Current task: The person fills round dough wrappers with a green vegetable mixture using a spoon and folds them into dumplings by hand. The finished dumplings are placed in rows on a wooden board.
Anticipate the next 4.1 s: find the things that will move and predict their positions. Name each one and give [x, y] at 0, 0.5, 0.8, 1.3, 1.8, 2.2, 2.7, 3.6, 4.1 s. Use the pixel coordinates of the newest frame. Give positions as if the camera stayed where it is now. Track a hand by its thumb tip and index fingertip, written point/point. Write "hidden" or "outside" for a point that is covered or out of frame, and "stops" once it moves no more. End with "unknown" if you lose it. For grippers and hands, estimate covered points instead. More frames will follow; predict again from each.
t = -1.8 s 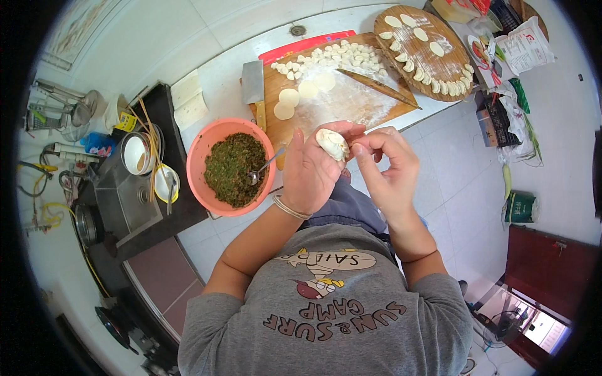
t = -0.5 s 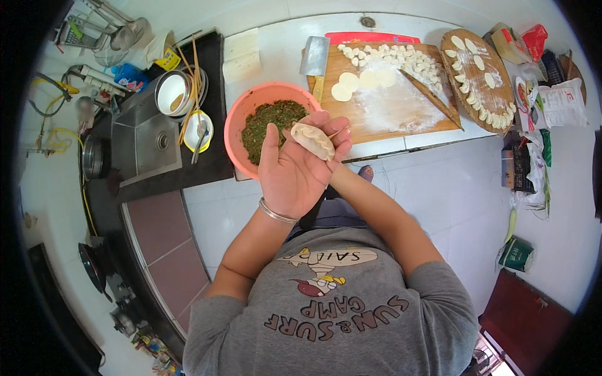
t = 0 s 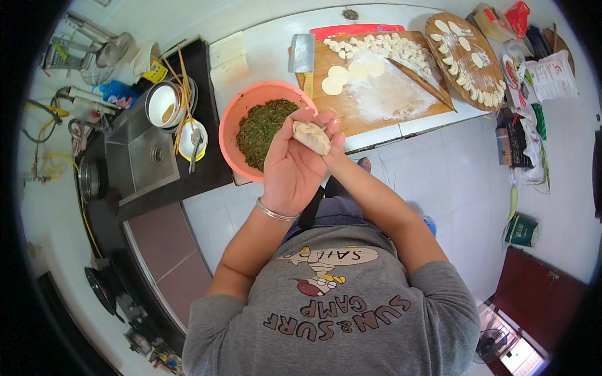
folded dumpling: [311, 137] [363, 119] [434, 99] [480, 82] [452, 33] [440, 33] stops
dumpling wrapper: [442, 25] [442, 25] [442, 25] [442, 25] [442, 25] [442, 25] [442, 29] [439, 15] [322, 98]
left hand: [282, 121]/[309, 113] [319, 101]/[354, 98] [383, 86]/[411, 92] [455, 77]/[462, 84] [443, 32]/[436, 35] [429, 35]/[422, 31] [432, 30]/[430, 23] [420, 14]/[418, 12] [307, 100]/[311, 93]
right hand: [292, 126]/[301, 113] [374, 113]/[374, 114] [412, 113]/[418, 101] [459, 94]/[460, 88] [464, 69]/[464, 68] [466, 69]/[466, 70] [471, 70]/[470, 70] [458, 71]/[456, 71] [351, 106]/[348, 111]

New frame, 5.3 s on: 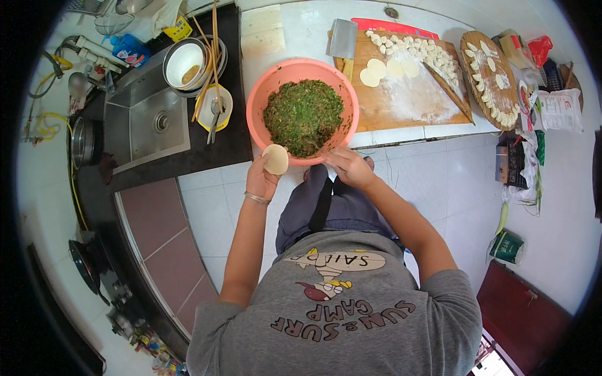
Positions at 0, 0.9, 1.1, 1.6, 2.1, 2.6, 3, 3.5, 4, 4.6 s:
dumpling wrapper: [275, 159] [304, 135] [331, 124] [370, 120] [386, 115] [387, 118] [385, 118] [329, 119] [287, 148] [284, 142]
metal spoon: [318, 156] [359, 122] [363, 126] [394, 133] [414, 121] [406, 125] [407, 129] [394, 110] [331, 148] [343, 135]
thin toothpick: hidden hidden [370, 127] [385, 133] [400, 139] [413, 145] [415, 147] hidden hidden hidden
left hand: [266, 156]/[274, 148] [280, 122]/[304, 117] [299, 106]/[333, 105] [337, 92]/[373, 106] [350, 86]/[384, 98] [347, 88]/[383, 99] [345, 89]/[381, 99] [295, 105]/[326, 101] [258, 141]/[282, 131] [255, 135]/[278, 126]
right hand: [330, 164]/[324, 157] [383, 124]/[370, 121] [392, 135]/[380, 131] [419, 148]/[412, 147] [444, 135]/[438, 131] [432, 136]/[426, 134] [432, 139]/[426, 135] [420, 122]/[411, 119] [336, 156]/[335, 149] [355, 128]/[347, 132]

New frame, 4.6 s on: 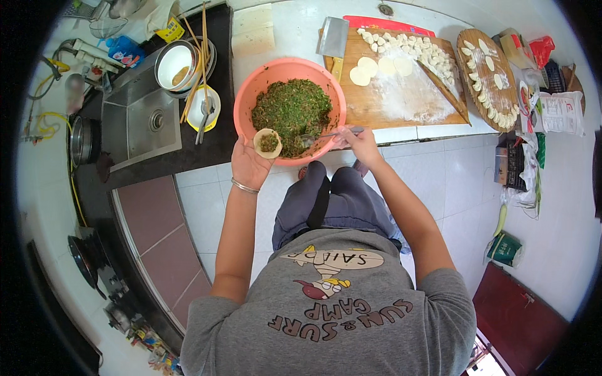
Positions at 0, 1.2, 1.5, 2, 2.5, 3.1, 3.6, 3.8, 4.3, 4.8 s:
dumpling wrapper: [267, 143] [311, 120] [296, 122] [280, 119] [285, 115] [326, 113] [409, 139] [431, 144] [464, 152] [472, 158]
metal spoon: [329, 135] [358, 122] [340, 122] [336, 126] [342, 110] [344, 132] [310, 123] stops
left hand: [241, 135]/[264, 126] [286, 101]/[316, 98] [271, 107]/[296, 101] [254, 109]/[279, 102] [257, 106]/[286, 101] [319, 104]/[331, 97] [392, 112]/[417, 121] [417, 118]/[440, 127] [460, 128]/[472, 138] [467, 141]/[475, 147]
right hand: [341, 128]/[334, 132] [394, 126]/[383, 126] [372, 121]/[362, 121] [354, 122]/[347, 121] [375, 112]/[365, 112] [364, 133]/[358, 128] [437, 144]/[432, 131] [453, 152]/[450, 140] [484, 180]/[492, 167] [476, 179]/[480, 174]

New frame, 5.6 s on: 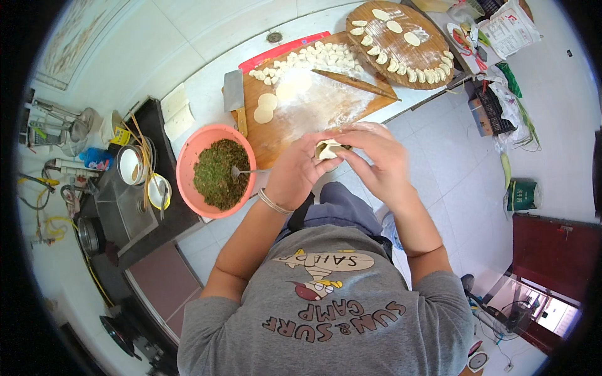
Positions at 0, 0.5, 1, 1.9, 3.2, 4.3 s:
dumpling wrapper: [329, 150] [337, 151] [337, 152] [340, 158] [351, 152] [353, 160]
left hand: [305, 135]/[333, 135] [305, 136]/[337, 138] [310, 138]/[338, 137] [318, 146]/[344, 145] [312, 135]/[351, 134] [323, 137]/[361, 142]
right hand: [343, 152]/[345, 140] [354, 158]/[362, 150] [356, 157]/[364, 147] [360, 159]/[363, 149] [366, 154]/[367, 143] [363, 157]/[362, 150]

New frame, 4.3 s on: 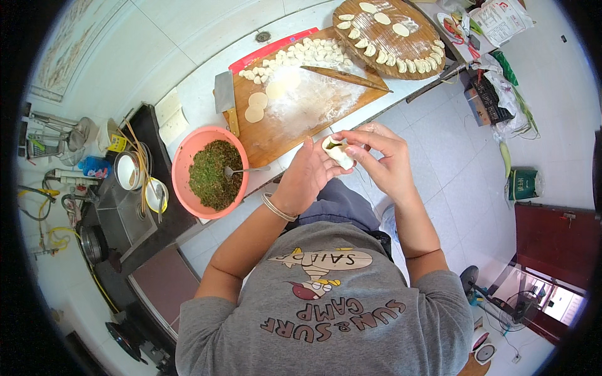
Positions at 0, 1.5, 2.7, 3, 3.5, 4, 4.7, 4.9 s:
dumpling wrapper: [338, 152] [334, 159] [328, 161] [331, 163] [328, 163] [213, 214] [228, 181] [263, 170]
thin toothpick: hidden hidden hidden hidden [319, 131] [276, 147] [236, 163] hidden
left hand: [306, 131]/[347, 135] [301, 134]/[345, 143] [300, 139]/[339, 142] [306, 139]/[341, 141] [292, 142]/[337, 146] [186, 216]/[214, 198] [198, 173]/[234, 164] [228, 154]/[271, 152]
right hand: [348, 149]/[346, 142] [335, 151]/[331, 143] [329, 157]/[326, 146] [330, 158]/[332, 148] [329, 136]/[323, 126] [231, 179]/[227, 173] [244, 152]/[240, 152] [269, 160]/[261, 151]

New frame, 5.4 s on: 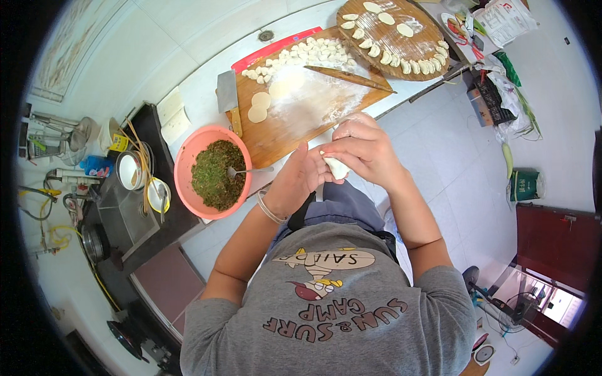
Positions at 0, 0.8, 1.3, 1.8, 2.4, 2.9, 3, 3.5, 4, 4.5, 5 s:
dumpling wrapper: [335, 165] [339, 155] [323, 138] [324, 135] [333, 138] [336, 142] [339, 142] [342, 146] [342, 149] [345, 153] [349, 163]
thin toothpick: hidden hidden [345, 148] [350, 142] [349, 144] hidden hidden hidden [360, 146] hidden hidden
left hand: [300, 139]/[343, 149] [295, 133]/[346, 134] [277, 127]/[331, 120] [279, 125]/[331, 115] [287, 126]/[342, 120] [287, 128]/[343, 124] [292, 127]/[347, 125] [297, 127]/[351, 128] [301, 129]/[351, 133] [312, 130]/[356, 137] [317, 131]/[361, 145]
right hand: [331, 157]/[329, 148] [348, 150]/[345, 135] [353, 148]/[360, 149] [354, 148]/[358, 148] [356, 147]/[359, 142] [357, 150]/[357, 145] [358, 149]/[362, 146] [365, 152]/[361, 144] [370, 149]/[366, 140] [364, 153]/[357, 143] [363, 160]/[357, 153]

